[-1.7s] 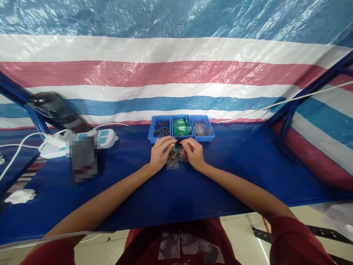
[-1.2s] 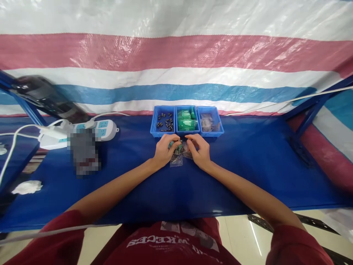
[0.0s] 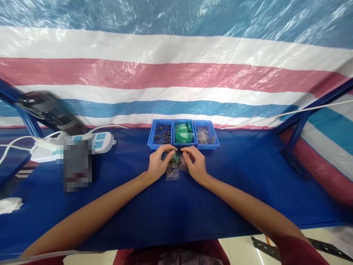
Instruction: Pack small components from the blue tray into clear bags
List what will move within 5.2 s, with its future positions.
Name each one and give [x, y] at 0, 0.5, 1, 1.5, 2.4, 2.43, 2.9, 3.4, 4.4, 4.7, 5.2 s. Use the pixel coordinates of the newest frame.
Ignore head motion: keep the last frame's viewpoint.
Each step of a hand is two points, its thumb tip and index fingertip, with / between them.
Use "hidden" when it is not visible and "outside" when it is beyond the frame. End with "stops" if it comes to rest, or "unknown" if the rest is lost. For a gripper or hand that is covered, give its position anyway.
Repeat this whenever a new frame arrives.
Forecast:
small black component: [176, 149] [176, 149] [177, 146] [177, 151] [178, 154] [178, 154] [180, 151] [177, 149] [169, 143] hidden hidden
left hand: [174, 153]/[175, 149] [174, 152]/[176, 149] [175, 150]/[176, 145] [175, 154]/[177, 151] [177, 156]/[178, 154] [177, 156]/[178, 154] [177, 156]/[179, 150] [175, 155]/[177, 150] [170, 148]/[167, 146] [173, 167]/[173, 158] [167, 167]/[167, 164]
right hand: [185, 153]/[181, 151] [184, 153]/[180, 150] [186, 152]/[182, 149] [185, 154]/[181, 152] [181, 157]/[179, 156] [181, 157]/[179, 156] [183, 155]/[182, 155] [182, 157]/[180, 157] [182, 156]/[179, 157] [183, 155]/[180, 157] [172, 167]/[171, 164]

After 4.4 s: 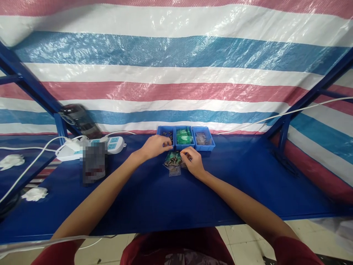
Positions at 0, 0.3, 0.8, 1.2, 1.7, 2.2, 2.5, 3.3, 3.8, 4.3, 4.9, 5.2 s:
small black component: hidden hidden hidden hidden [175, 155] [176, 150] [180, 148] [180, 150] stops
left hand: [172, 148]/[170, 146] [174, 165]/[175, 158] [170, 165]/[170, 163] [170, 164]/[171, 162] [175, 160]/[175, 157] [173, 153]/[177, 150] [177, 149]/[178, 149] [177, 153]/[177, 151] [178, 153]/[177, 154] [178, 155]/[177, 156] stops
right hand: [183, 153]/[180, 155] [183, 154]/[181, 156] [174, 166]/[173, 163] [178, 159]/[176, 157] [182, 155]/[180, 153] [180, 158]/[178, 156] [185, 153]/[182, 150] [184, 153]/[181, 151] [181, 156]/[180, 155] stops

